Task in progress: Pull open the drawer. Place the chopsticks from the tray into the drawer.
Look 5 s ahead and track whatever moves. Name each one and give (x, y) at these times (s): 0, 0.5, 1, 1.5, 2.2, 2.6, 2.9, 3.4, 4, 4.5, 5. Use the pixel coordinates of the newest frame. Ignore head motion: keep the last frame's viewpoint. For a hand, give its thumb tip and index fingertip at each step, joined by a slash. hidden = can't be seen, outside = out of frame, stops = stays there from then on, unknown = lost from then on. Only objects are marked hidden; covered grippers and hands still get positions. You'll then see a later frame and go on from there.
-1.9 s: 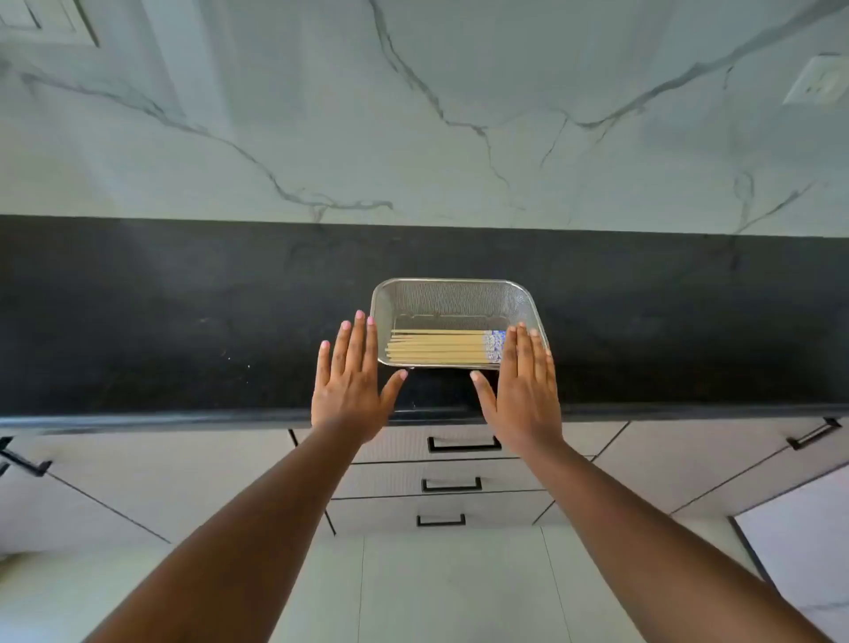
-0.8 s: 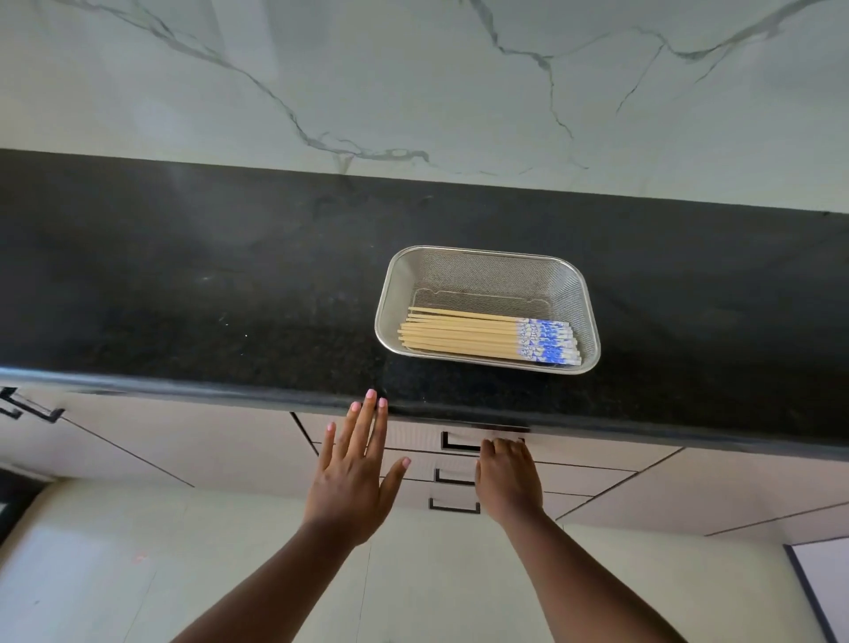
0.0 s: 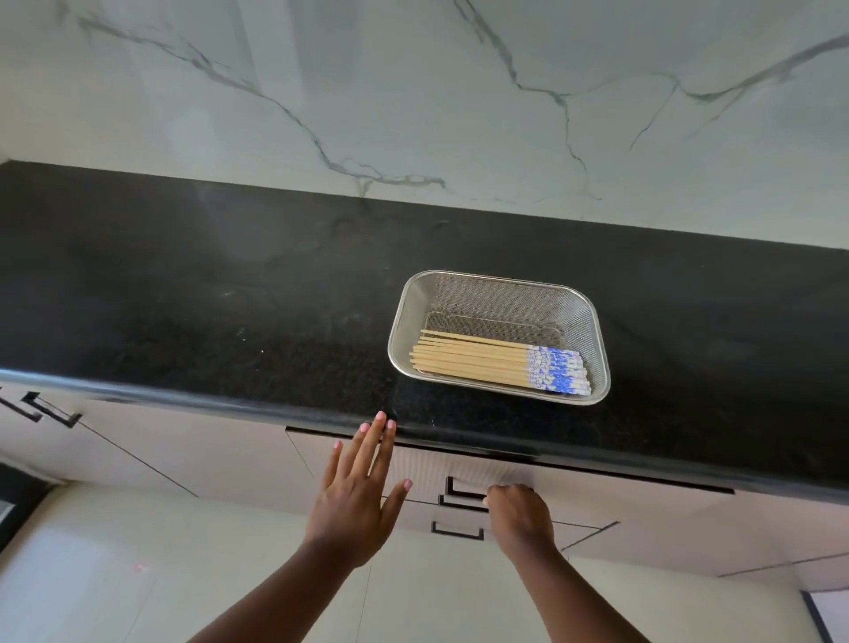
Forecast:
drawer with black handle: (488, 485) (492, 501) (496, 530) (503, 565) (483, 583) (466, 552) stops
bunch of wooden chopsticks with blue-white ends: hidden hidden hidden hidden hidden hidden hidden hidden (495, 342) (499, 343) (466, 377)
left hand: (408, 482)/(389, 425) (411, 482)/(389, 427) (409, 476)/(389, 423) (376, 445)/(363, 402) (348, 410)/(338, 368) (343, 409)/(333, 369) (331, 409)/(322, 369) stops
right hand: (502, 504)/(498, 501) (513, 599)/(504, 579) (515, 543)/(514, 530) (527, 614)/(522, 600) (508, 626)/(507, 624) (507, 377)/(504, 368) (504, 344)/(505, 327) (507, 357)/(505, 337) (507, 353)/(507, 353) (512, 353)/(511, 351) (479, 392)/(481, 395)

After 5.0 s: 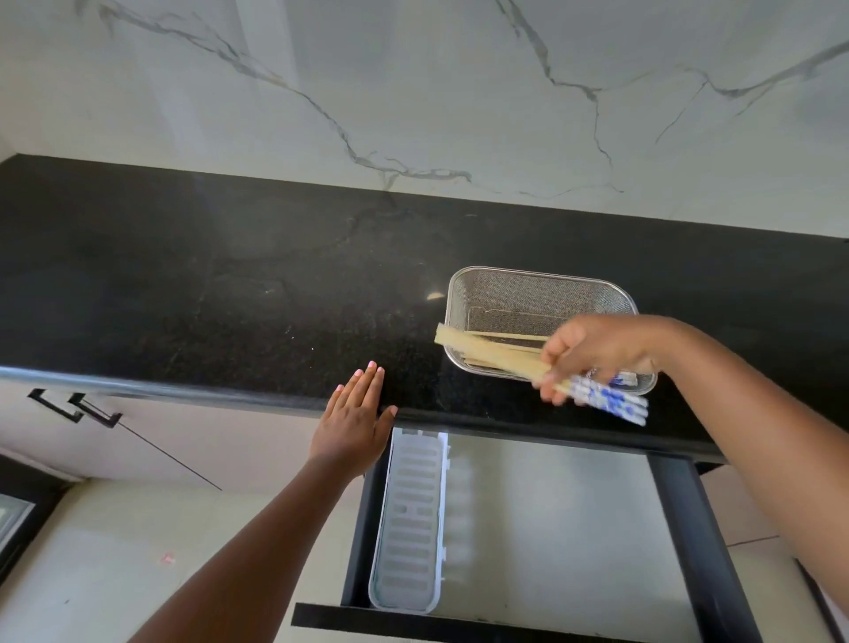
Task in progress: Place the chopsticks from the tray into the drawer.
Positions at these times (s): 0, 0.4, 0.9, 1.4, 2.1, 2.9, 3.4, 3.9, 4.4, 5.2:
bunch of wooden chopsticks with blue-white ends: (541, 373) (458, 519) (393, 510) (394, 522) (395, 522) (395, 522) (395, 522) (395, 522) (395, 522) hidden
bunch of wooden chopsticks with blue-white ends: hidden hidden hidden hidden hidden (547, 350) (553, 342) (541, 336) (450, 551) (403, 522)
right hand: (548, 386)/(548, 388) (459, 534)/(462, 525) (403, 528)/(402, 522) (414, 533)/(412, 525) (541, 331)/(539, 327) (558, 362)/(551, 358) (556, 354)/(551, 350) (539, 352)/(534, 348) (449, 560)/(453, 555) (422, 522)/(424, 506)

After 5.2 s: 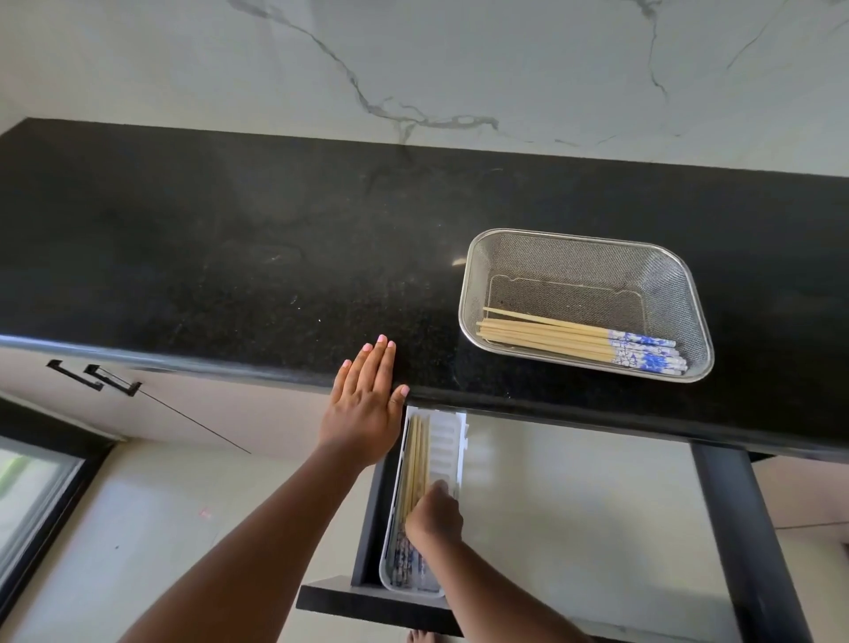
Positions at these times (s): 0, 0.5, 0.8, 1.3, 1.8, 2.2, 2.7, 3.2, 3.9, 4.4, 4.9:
bunch of wooden chopsticks with blue-white ends: hidden hidden hidden (583, 329) (583, 328) (589, 318) (476, 536) (433, 503) (443, 502) (444, 509) hidden
right hand: (436, 503)/(440, 485) (419, 537)/(443, 494) (460, 424)/(442, 434) (601, 345)/(599, 341) (609, 342)/(603, 335) (623, 338)/(616, 329) (483, 577)/(489, 580) (434, 512)/(432, 520) (443, 513)/(446, 488) (610, 334)/(596, 331) (597, 350)/(592, 348)

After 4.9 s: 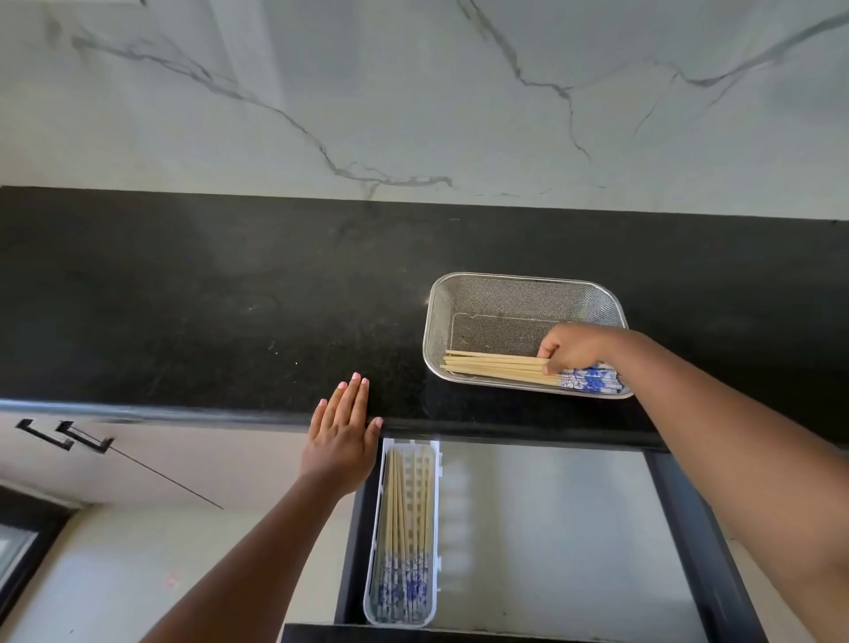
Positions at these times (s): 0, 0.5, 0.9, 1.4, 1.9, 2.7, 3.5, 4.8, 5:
bunch of wooden chopsticks with blue-white ends: (531, 362) (534, 354) (528, 336) (471, 546) (410, 535) (414, 530) (411, 533) hidden hidden
bunch of wooden chopsticks with blue-white ends: hidden hidden hidden (533, 372) (533, 372) (533, 372) (533, 372) (533, 361) (530, 350)
right hand: (547, 373)/(543, 371) (550, 366)/(550, 363) (541, 356)/(541, 353) (469, 567)/(483, 557) (416, 533)/(423, 524) (410, 568)/(405, 541) (407, 564)/(411, 548) (552, 373)/(548, 363) (552, 363)/(547, 356)

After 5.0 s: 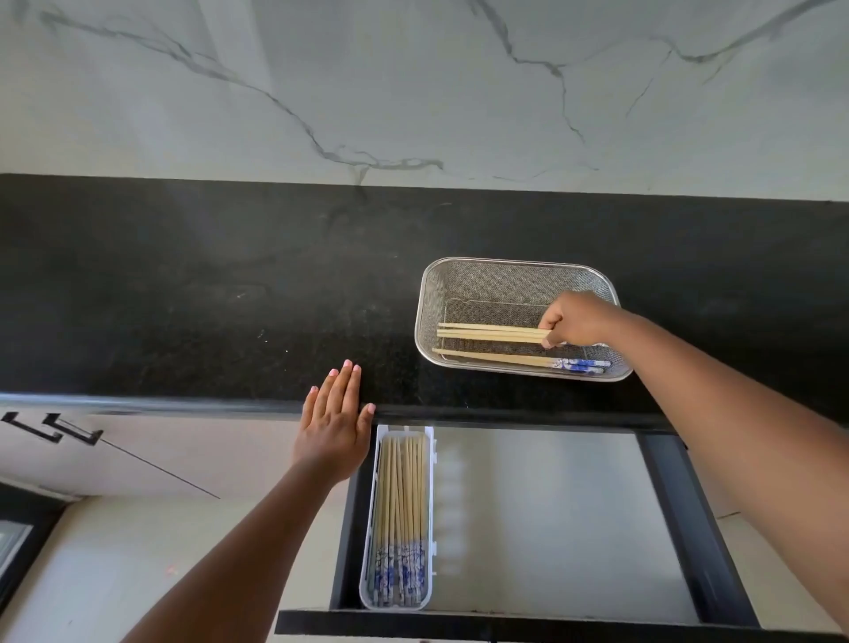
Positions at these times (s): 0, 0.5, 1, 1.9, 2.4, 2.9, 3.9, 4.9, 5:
bunch of wooden chopsticks with blue-white ends: (523, 334) (504, 507) (406, 521) (398, 517) (398, 517) (398, 517) hidden hidden hidden
pair of wooden chopsticks with blue-white ends: (523, 359) (523, 359) (523, 359) (523, 359) (523, 359) (523, 359) (523, 359) (528, 447) (500, 511)
right hand: (545, 347)/(540, 339) (529, 527)/(532, 522) (408, 531)/(417, 514) (412, 525)/(410, 512) (409, 519)/(409, 508) (400, 551)/(389, 531) (411, 440)/(410, 447) (533, 472)/(532, 459) (502, 531)/(503, 520)

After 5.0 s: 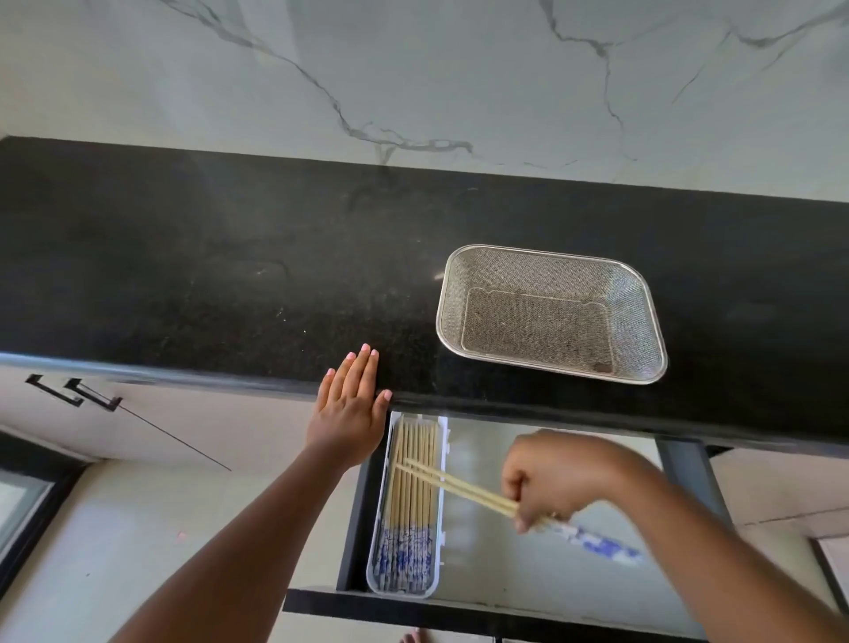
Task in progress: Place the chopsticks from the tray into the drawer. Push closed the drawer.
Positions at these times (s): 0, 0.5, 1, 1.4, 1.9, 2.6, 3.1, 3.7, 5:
drawer with black handle: (531, 524) (531, 524) (531, 524) (531, 524) (531, 524) (531, 524) (528, 512) (528, 482) (518, 442)
pair of wooden chopsticks with blue-white ends: (517, 510) (413, 505) (405, 505) hidden hidden hidden hidden hidden hidden
left hand: (385, 391)/(371, 352) (385, 390)/(370, 351) (384, 391)/(371, 351) (384, 391)/(372, 352) (384, 392)/(370, 352) (429, 508)/(399, 445) outside/(474, 590) (491, 619)/(479, 546) (500, 484)/(498, 424)
right hand: (518, 531)/(520, 520) (413, 494)/(418, 473) (409, 495)/(394, 460) (405, 515)/(398, 507) (417, 500)/(408, 463) (517, 544)/(526, 483) outside/(638, 610) (661, 639)/(648, 609) (591, 491)/(591, 436)

